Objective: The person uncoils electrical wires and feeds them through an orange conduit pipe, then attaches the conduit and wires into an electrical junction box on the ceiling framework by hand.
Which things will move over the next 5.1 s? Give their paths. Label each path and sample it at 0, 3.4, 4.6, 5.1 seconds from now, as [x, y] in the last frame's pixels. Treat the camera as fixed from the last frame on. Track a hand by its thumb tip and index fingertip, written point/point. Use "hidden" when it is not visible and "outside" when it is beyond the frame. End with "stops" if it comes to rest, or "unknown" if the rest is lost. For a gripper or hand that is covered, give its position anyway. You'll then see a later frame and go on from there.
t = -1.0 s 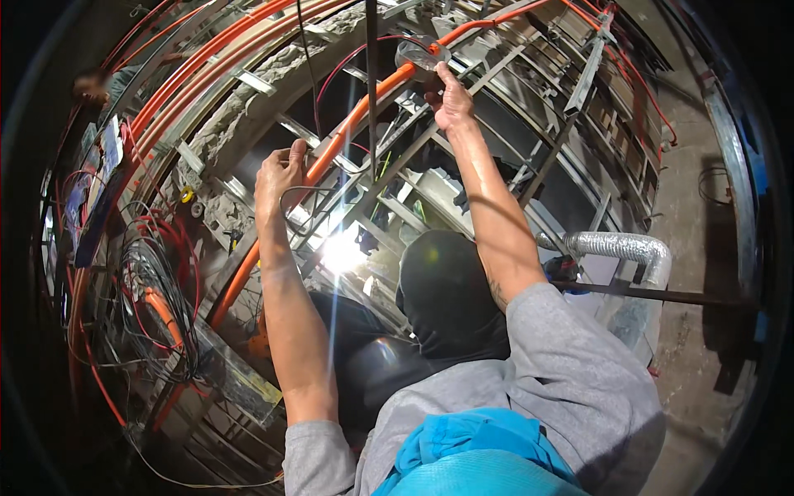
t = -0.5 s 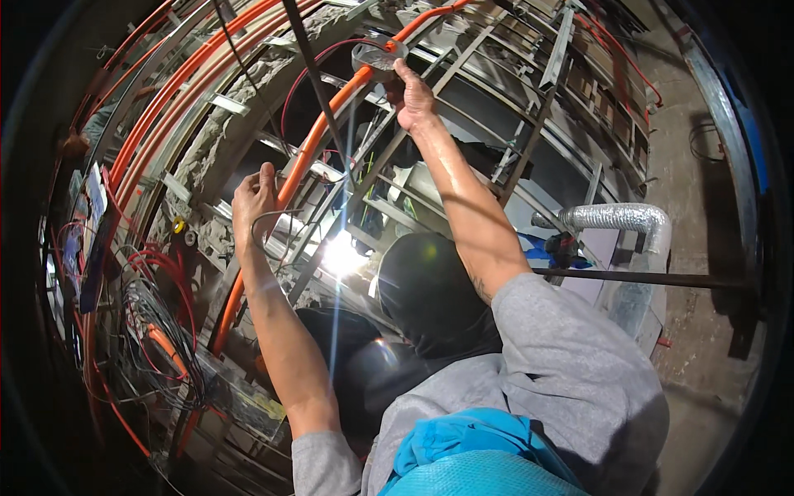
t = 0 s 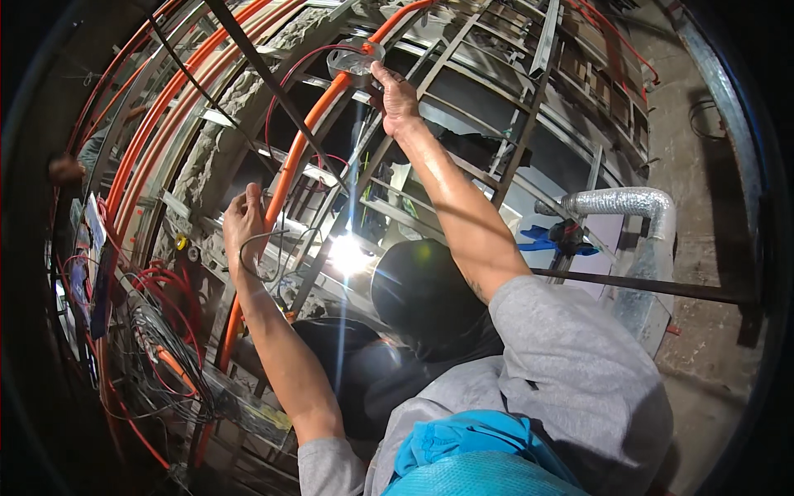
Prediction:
red and black electrical wires: [285, 78] hidden [266, 45] [265, 49]

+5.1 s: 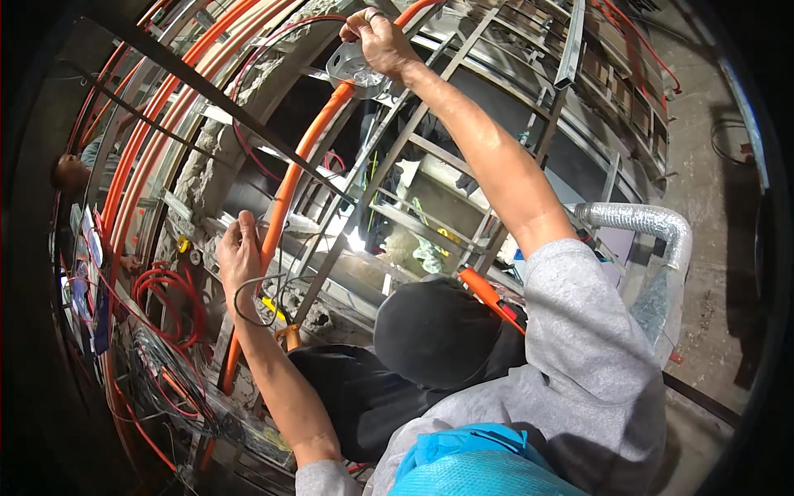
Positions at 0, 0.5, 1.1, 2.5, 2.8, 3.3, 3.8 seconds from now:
red and black electrical wires: [258, 52] [259, 59] [257, 68] [285, 77] stops
right hand: [355, 19]/[350, 27] [353, 21]/[347, 28] [347, 26]/[343, 30] [317, 24]/[333, 46] [298, 38]/[325, 60] [303, 40]/[317, 49] [318, 42]/[332, 45]

